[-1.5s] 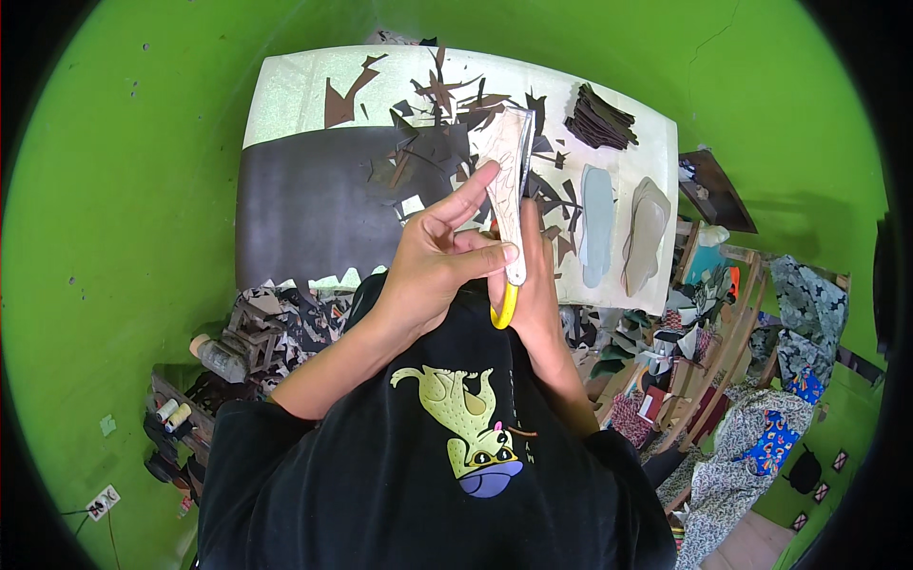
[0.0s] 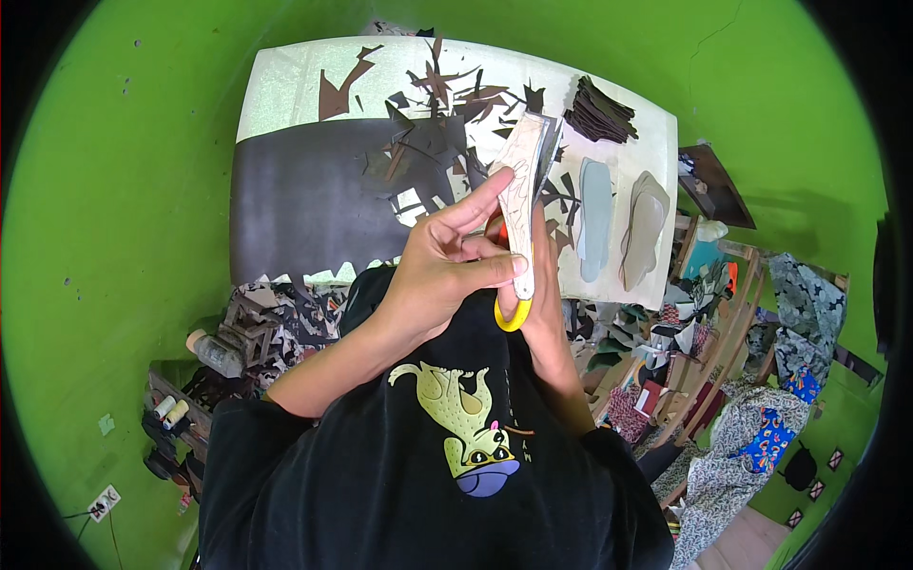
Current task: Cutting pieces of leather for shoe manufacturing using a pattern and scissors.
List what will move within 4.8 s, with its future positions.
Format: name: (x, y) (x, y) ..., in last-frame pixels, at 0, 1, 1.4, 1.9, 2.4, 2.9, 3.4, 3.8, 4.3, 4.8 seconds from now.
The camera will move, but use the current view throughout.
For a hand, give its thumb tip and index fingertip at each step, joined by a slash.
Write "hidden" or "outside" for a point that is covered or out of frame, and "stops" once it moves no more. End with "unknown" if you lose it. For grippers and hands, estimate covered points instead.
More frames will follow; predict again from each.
scissors with yellow and orange handles: (528, 221) (567, 212) (564, 219) (540, 229) (534, 235) (529, 270) (527, 272) (524, 272) (518, 214) (504, 211)
beige shoe pattern template: (518, 185) (509, 188) (489, 179) (460, 213) (456, 220) (432, 237) (428, 242) (423, 245) (417, 211) (433, 175)
left hand: (521, 268)/(509, 177) (512, 271)/(497, 179) (494, 255)/(476, 174) (453, 169)/(487, 161) (465, 168)/(497, 173) (489, 209)/(491, 245) (495, 210)/(496, 248) (492, 208)/(493, 248) (440, 158)/(462, 178) (403, 158)/(420, 139)
right hand: (482, 238)/(506, 211) (540, 219)/(540, 195) (500, 244)/(527, 198) (486, 267)/(508, 219) (482, 270)/(503, 226) (495, 361)/(524, 273) (491, 371)/(509, 267) (495, 360)/(511, 280) (495, 236)/(519, 211) (507, 229)/(518, 205)

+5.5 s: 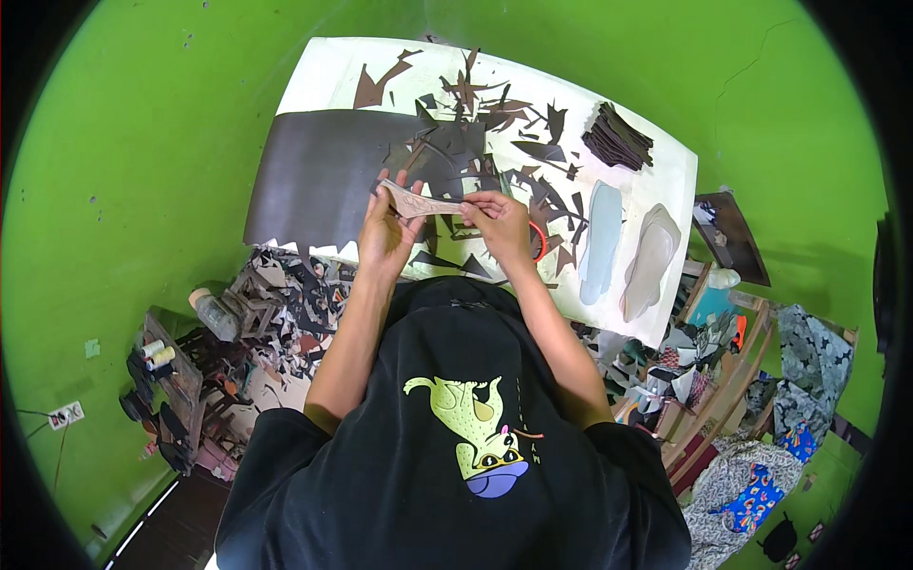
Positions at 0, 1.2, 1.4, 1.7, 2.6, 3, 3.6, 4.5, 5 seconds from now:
beige shoe pattern template: (415, 204) (390, 169) (403, 169) (403, 169) (403, 169) (403, 169) (403, 169) (401, 169) (425, 171)
dark leather piece in pattern shape: hidden (406, 161) (445, 161) (496, 198) (616, 155) (606, 151) (619, 149) hidden hidden
left hand: (377, 188)/(388, 170) (407, 175)/(425, 181) (436, 173)/(447, 182) (478, 168)/(486, 164) (592, 131)/(591, 132) (578, 118)/(580, 115) (501, 154)/(502, 151) (386, 203)/(392, 188) (383, 200)/(399, 177)
right hand: (463, 209)/(464, 200) (441, 187)/(445, 183) (469, 206)/(474, 205) (522, 243)/(527, 239) (645, 177)/(646, 179) (640, 162)/(642, 163) (595, 182)/(596, 178) (425, 194)/(422, 180) (437, 211)/(438, 201)

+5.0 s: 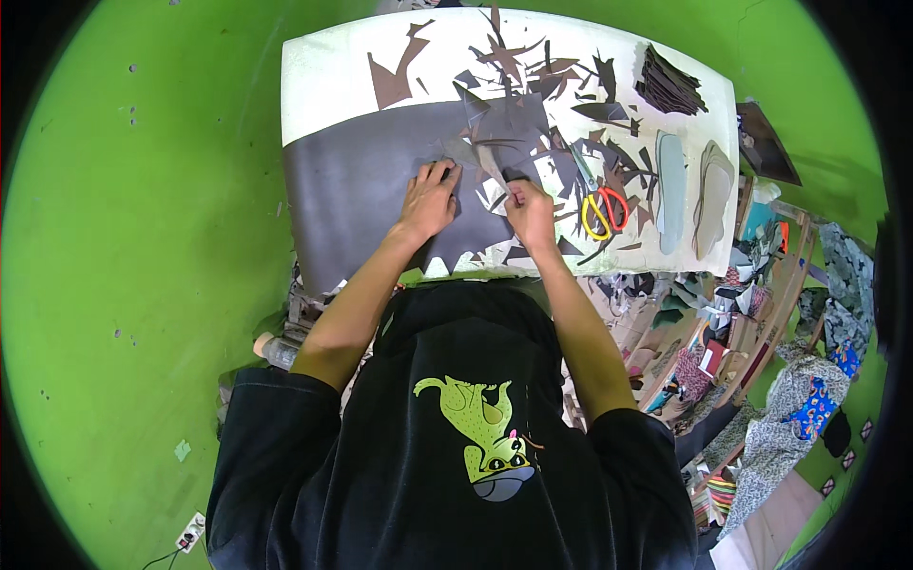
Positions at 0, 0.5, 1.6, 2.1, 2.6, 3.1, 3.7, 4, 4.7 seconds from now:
beige shoe pattern template: (488, 160) (471, 211) (476, 212) (474, 211) (471, 217) (471, 217) (471, 217) (468, 217) (483, 214)
large dark leather sheet: (385, 182) (385, 182) (385, 182) (385, 182) (385, 182) (385, 182) (385, 182) (385, 182) (406, 185)
bunch of dark leather scraps: (485, 120) (485, 120) (485, 120) (487, 121) (506, 73) (566, 86) (583, 93) stops
left hand: (449, 201)/(458, 171) (460, 216)/(459, 191) (478, 217)/(454, 188) (474, 203)/(447, 175) (475, 209)/(446, 179) (476, 209)/(447, 178) (475, 207)/(446, 178) (471, 216)/(447, 189) (482, 201)/(474, 181)
right hand: (512, 198)/(510, 188) (500, 225)/(496, 220) (513, 236)/(511, 218) (499, 203)/(487, 176) (490, 134)/(488, 101) (532, 121)/(548, 92) (543, 182)/(548, 149) (561, 189)/(565, 172) (524, 200)/(537, 182)

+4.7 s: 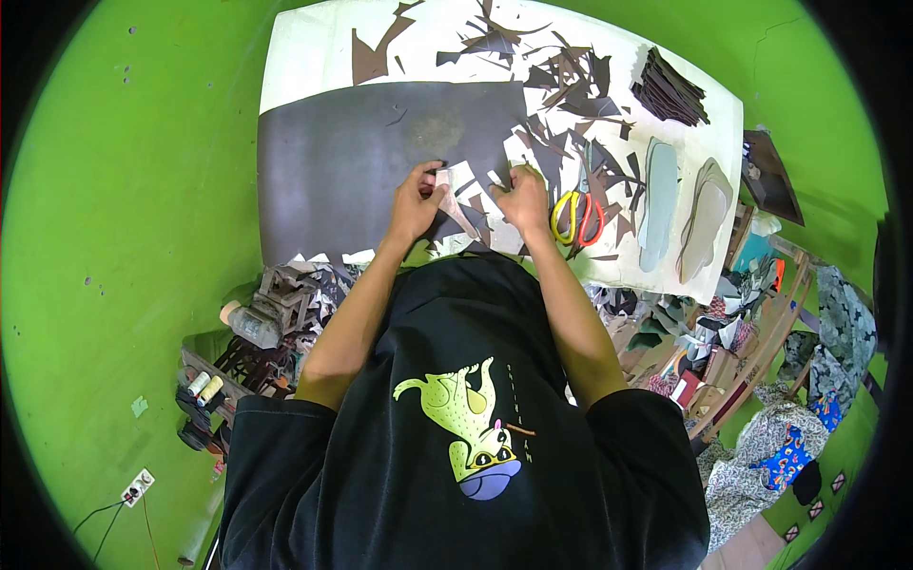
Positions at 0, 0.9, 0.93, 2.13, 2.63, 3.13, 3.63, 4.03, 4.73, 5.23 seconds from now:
beige shoe pattern template: (449, 202) (477, 206) (476, 207) (485, 179) (487, 149) (488, 148) (487, 149) (492, 159) stops
left hand: (447, 188)/(442, 167) (468, 176)/(472, 163) (468, 176)/(472, 163) (477, 160)/(471, 157) (478, 133)/(473, 130) (479, 131)/(473, 127) (488, 178)/(489, 197) (481, 159)/(485, 164) (493, 165)/(490, 169) (493, 166)/(488, 170)
right hand: (494, 193)/(511, 175) (497, 200)/(495, 187) (498, 200)/(494, 186) (520, 195)/(521, 194) (512, 192)/(515, 189) (508, 184)/(511, 188) (512, 187)/(512, 189) (508, 200)/(508, 201) (588, 211)/(603, 188) (595, 221)/(610, 210)

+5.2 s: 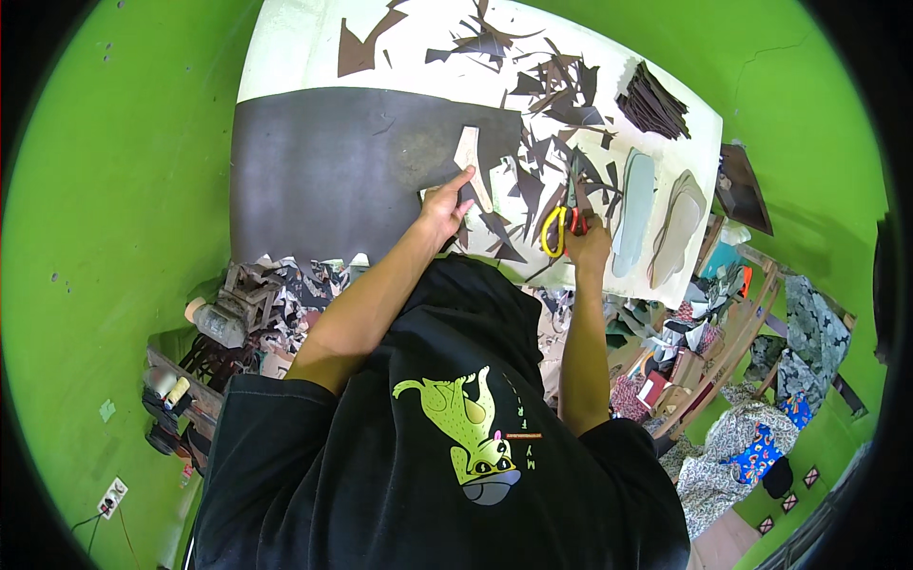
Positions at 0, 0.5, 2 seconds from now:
scissors with yellow and orange handles: (568, 209) (600, 232) (503, 237)
right hand: (572, 228)/(586, 217) (598, 244)/(597, 232) (498, 235)/(499, 249)

